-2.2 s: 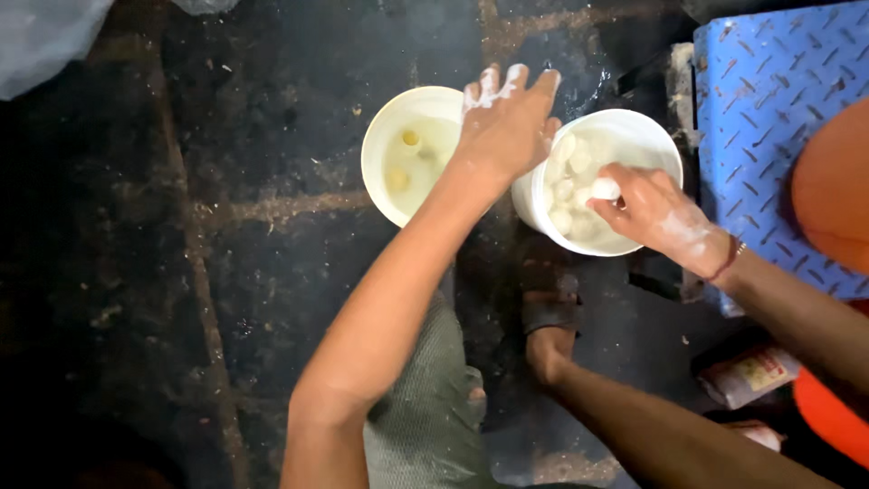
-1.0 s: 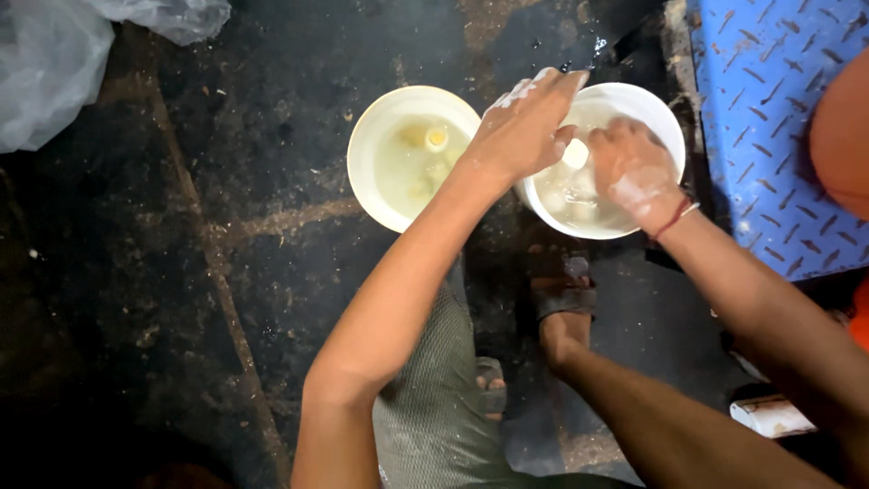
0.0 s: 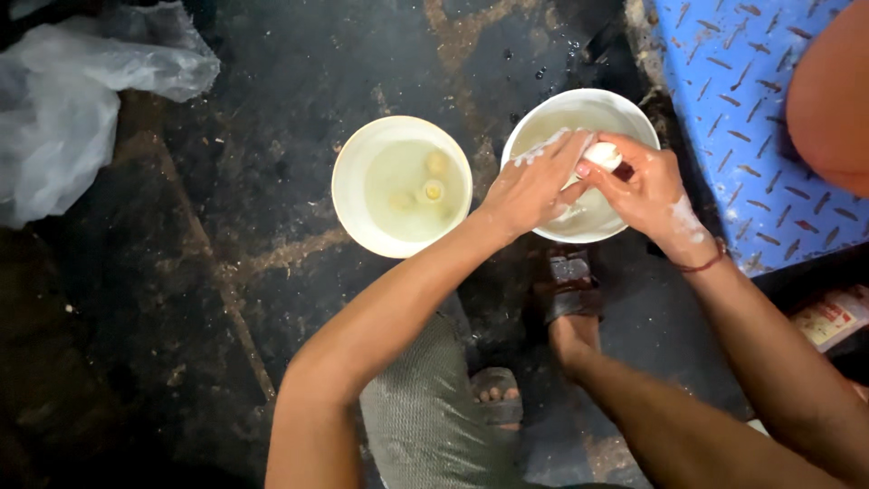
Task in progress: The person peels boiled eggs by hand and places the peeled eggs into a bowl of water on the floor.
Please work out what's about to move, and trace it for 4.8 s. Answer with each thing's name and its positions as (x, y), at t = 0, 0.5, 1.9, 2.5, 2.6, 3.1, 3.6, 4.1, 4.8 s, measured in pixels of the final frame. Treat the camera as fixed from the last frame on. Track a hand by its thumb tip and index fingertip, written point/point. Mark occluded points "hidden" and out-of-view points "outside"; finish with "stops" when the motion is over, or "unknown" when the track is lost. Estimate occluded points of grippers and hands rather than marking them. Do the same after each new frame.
white boiled egg: (602, 158) (598, 158) (562, 141) hidden hidden hidden hidden hidden hidden
white boiled egg: hidden hidden hidden hidden hidden (584, 152) (595, 79) (587, 114) (572, 135)
left hand: (584, 186)/(586, 135) (584, 185)/(603, 132) (564, 130)/(575, 125) (421, 178)/(419, 170) (415, 172)/(422, 165) (438, 146)/(432, 127) (526, 130)/(525, 105) (590, 139)/(589, 88) (573, 157)/(584, 126)
right hand: (583, 171)/(590, 143) (579, 171)/(583, 143) (579, 168)/(580, 158) (605, 160)/(587, 148) (612, 155)/(598, 137) (579, 164)/(578, 137) (584, 94)/(597, 59) (617, 108)/(605, 113) (596, 148)/(589, 132)

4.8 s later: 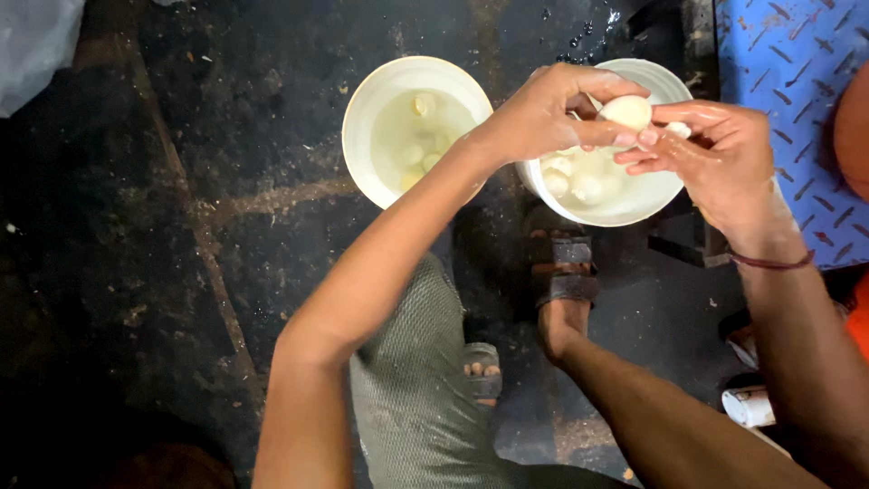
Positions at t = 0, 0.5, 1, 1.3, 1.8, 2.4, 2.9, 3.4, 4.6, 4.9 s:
white boiled egg: (626, 114) (625, 111) (621, 125) (620, 137) (646, 101) (614, 91) (454, 107) hidden hidden hidden
left hand: (626, 138)/(642, 106) (622, 91)/(651, 74) (639, 114)/(648, 95) (639, 118)/(655, 93) (627, 102)/(644, 80) (613, 66)/(634, 81) (464, 128)/(458, 100) (447, 117)/(432, 108) (566, 101)/(560, 34) (613, 121)/(631, 49)
right hand: (648, 132)/(641, 114) (623, 131)/(625, 119) (689, 84)/(685, 93) (610, 169)/(607, 129) (636, 124)/(646, 127) (698, 89)/(678, 101) (601, 138)/(611, 124) (605, 157)/(607, 90) (594, 85)/(621, 52) (660, 56)/(620, 77)

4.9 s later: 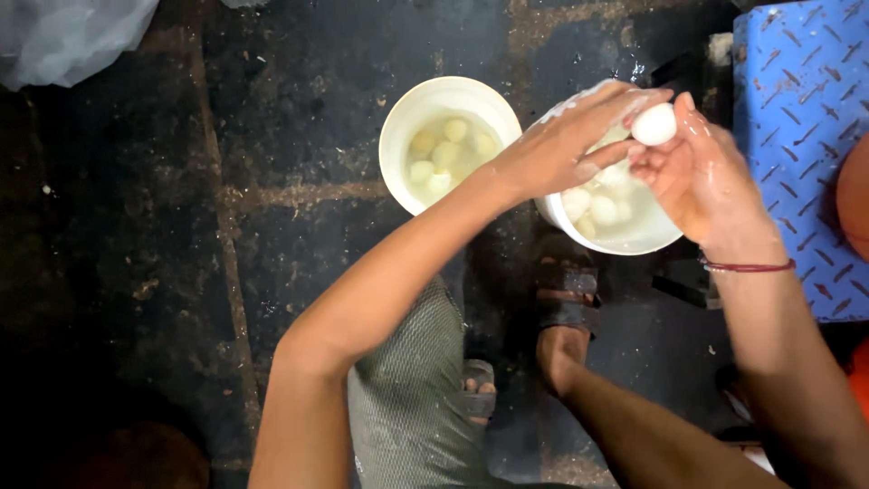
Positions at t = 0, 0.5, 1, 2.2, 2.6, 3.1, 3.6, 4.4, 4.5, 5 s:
white boiled egg: (654, 124) (656, 125) (660, 134) (634, 126) hidden hidden hidden hidden hidden hidden
white boiled egg: hidden hidden hidden hidden hidden hidden (582, 184) (628, 142) (632, 138) (717, 95)
left hand: (640, 152)/(664, 88) (646, 151)/(645, 100) (639, 164)/(662, 104) (664, 128)/(684, 107) (550, 153)/(542, 144) (443, 146)/(453, 136) (460, 132)/(473, 113) (630, 152)/(626, 125) (635, 139)/(626, 127) (620, 105)/(616, 75)
right hand: (689, 98)/(649, 113) (634, 136)/(653, 95) (636, 147)/(653, 107) (683, 144)/(672, 138) (628, 190)/(640, 175) (593, 176)/(587, 150) (592, 208)/(576, 171) (657, 155)/(659, 138) (645, 177)/(658, 129) (683, 114)/(717, 82)

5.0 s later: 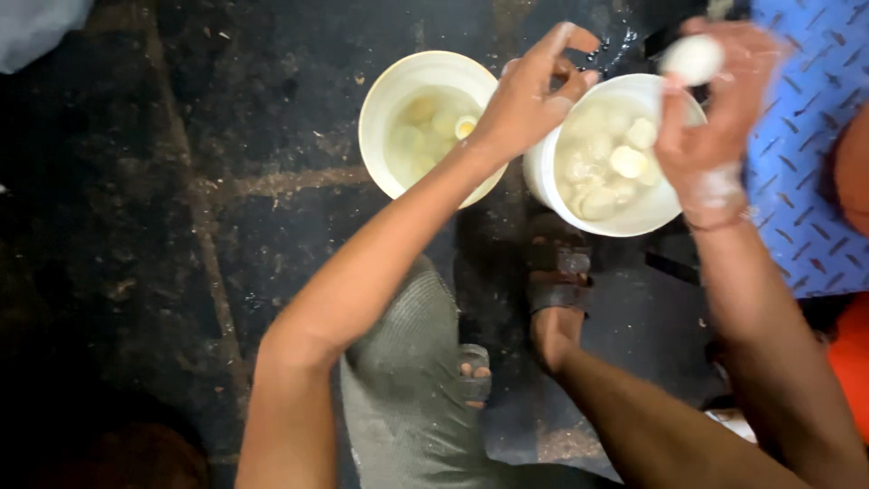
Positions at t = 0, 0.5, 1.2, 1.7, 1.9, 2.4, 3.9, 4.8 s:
white boiled egg: (693, 60) (652, 96) (620, 132) (626, 99) (622, 93) (625, 96) hidden hidden
left hand: (594, 76)/(588, 44) (635, 127)/(661, 56) (626, 190)/(644, 101) (632, 102)/(649, 79) (626, 84)/(653, 69) (630, 81)/(646, 78) (489, 13)/(460, 9) (463, 67)/(427, 19)
right hand: (659, 82)/(692, 45) (684, 81)/(648, 87) (616, 151)/(611, 137) (647, 135)/(643, 110) (637, 124)/(634, 96) (632, 121)/(638, 130) (505, 132)/(498, 102) (562, 133)/(579, 122)

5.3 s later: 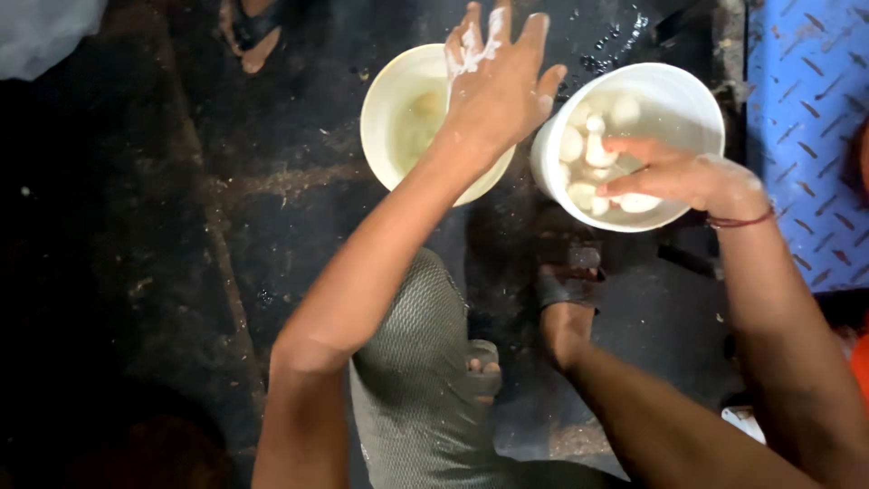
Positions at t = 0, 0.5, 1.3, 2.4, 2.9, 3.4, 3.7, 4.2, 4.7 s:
white boiled egg: hidden (663, 165) (655, 138) (654, 134) (609, 141) hidden hidden hidden hidden
white boiled egg: hidden hidden hidden hidden hidden hidden hidden (647, 104) (666, 109)
left hand: (555, 76)/(536, 16) (623, 177)/(628, 130) (649, 173)/(665, 90) (652, 104)/(662, 120) (637, 133)/(632, 134) (430, 153)/(437, 145) (455, 111)/(455, 91) (549, 119)/(551, 84) (633, 148)/(660, 72)
right hand: (606, 188)/(609, 146) (649, 137)/(634, 121) (642, 145)/(641, 118) (656, 160)/(662, 164) (668, 158)/(679, 151) (596, 163)/(585, 158) (579, 190)/(578, 172) (632, 122)/(666, 81) (668, 112)/(667, 115)

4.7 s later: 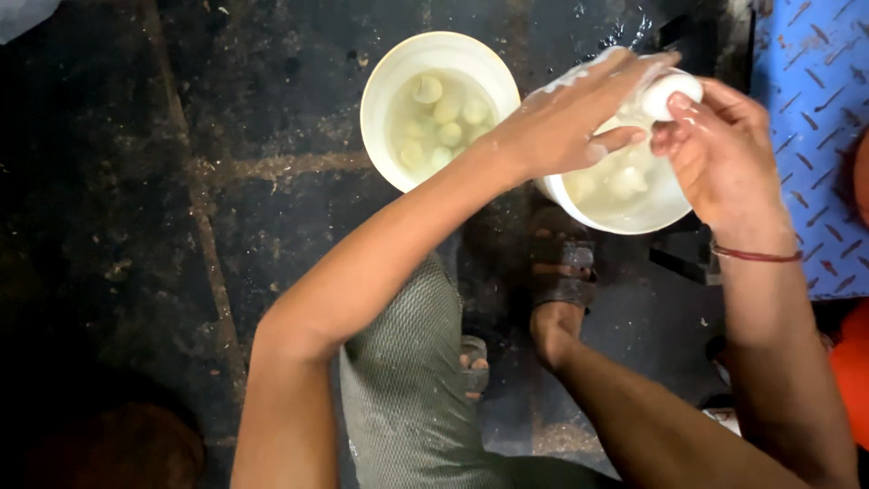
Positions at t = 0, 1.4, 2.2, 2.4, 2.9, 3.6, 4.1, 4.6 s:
white boiled egg: (672, 96) (665, 134) (643, 135) (637, 128) (626, 125) (658, 134) (679, 125) (619, 88)
left hand: (638, 136)/(669, 57) (661, 172)/(703, 100) (656, 90)/(683, 89) (649, 73)/(664, 101) (647, 91)/(652, 123) (661, 148)/(679, 114) (657, 123)/(678, 105) (633, 103)/(621, 83)
right hand: (674, 99)/(673, 102) (653, 147)/(653, 143) (644, 155)/(641, 120) (657, 145)/(647, 131) (695, 147)/(693, 115) (663, 156)/(668, 119) (700, 132)/(708, 147) (657, 149)/(663, 144)

